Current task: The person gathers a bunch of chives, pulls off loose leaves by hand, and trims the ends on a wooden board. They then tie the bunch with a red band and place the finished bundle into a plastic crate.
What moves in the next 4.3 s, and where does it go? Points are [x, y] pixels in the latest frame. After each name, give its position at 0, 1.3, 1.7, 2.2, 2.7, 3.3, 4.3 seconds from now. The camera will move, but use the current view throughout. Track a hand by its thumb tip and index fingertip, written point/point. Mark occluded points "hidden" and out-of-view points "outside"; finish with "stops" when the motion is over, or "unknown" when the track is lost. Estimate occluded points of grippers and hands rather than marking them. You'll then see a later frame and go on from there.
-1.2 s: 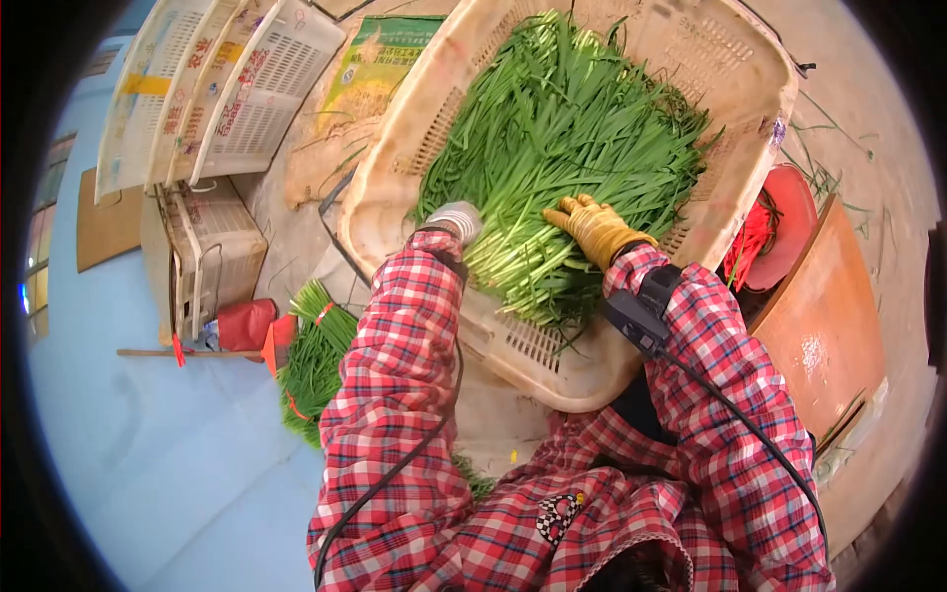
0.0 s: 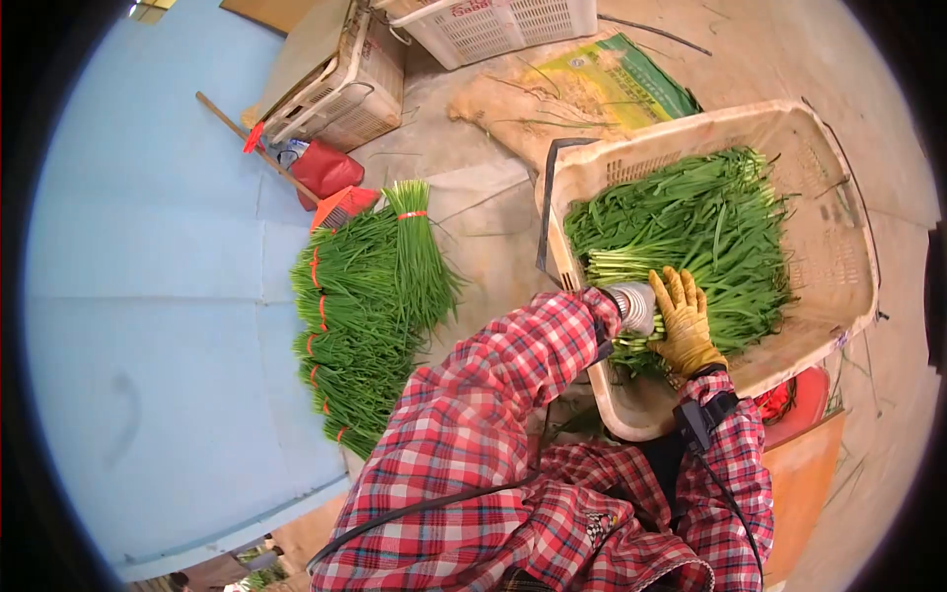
bunch of green chives: hidden [741, 323] [746, 321] [901, 359] [848, 511] hidden [765, 575]
left hand: [639, 324]/[633, 309] [645, 351]/[641, 347] [697, 338]/[707, 307] [658, 353]/[667, 336] [822, 555]/[828, 550] [703, 581]/[706, 575] [779, 553]/[760, 549]
right hand: [655, 345]/[656, 274] [742, 296]/[769, 265] [743, 293]/[769, 265] unknown

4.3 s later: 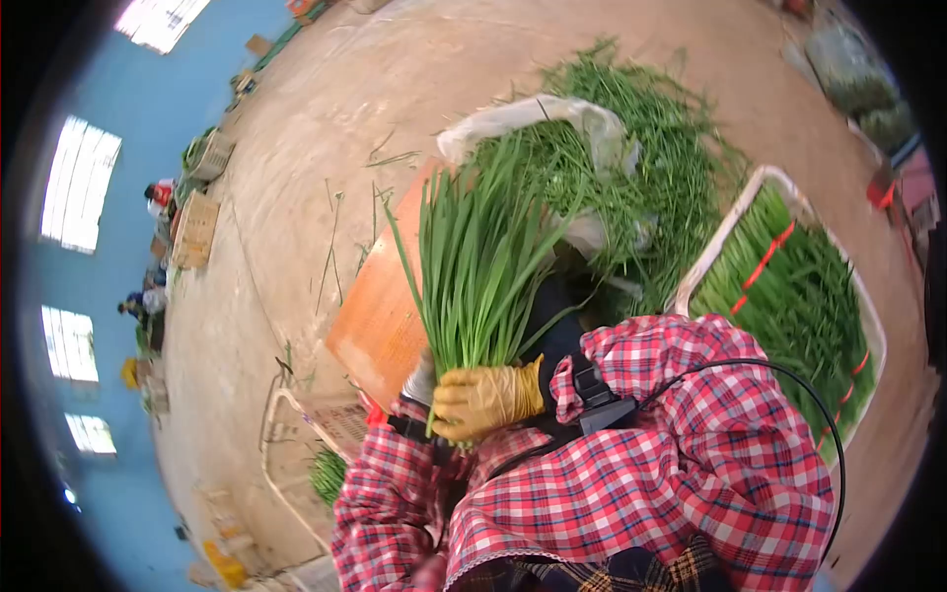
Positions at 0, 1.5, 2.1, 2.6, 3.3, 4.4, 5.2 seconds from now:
bunch of green chives: [476, 281] [489, 322] [507, 311] [514, 305] [505, 314] stops
left hand: [438, 324]/[465, 341] [484, 427]/[498, 404] [500, 428]/[508, 399] [507, 423]/[510, 399] [501, 425]/[506, 404] [507, 429]/[507, 400] [501, 423]/[508, 392]
right hand: [461, 421]/[439, 421] [627, 192]/[620, 201] [565, 158]/[572, 177] [536, 176]/[535, 191] [730, 34]/[722, 39] outside outside

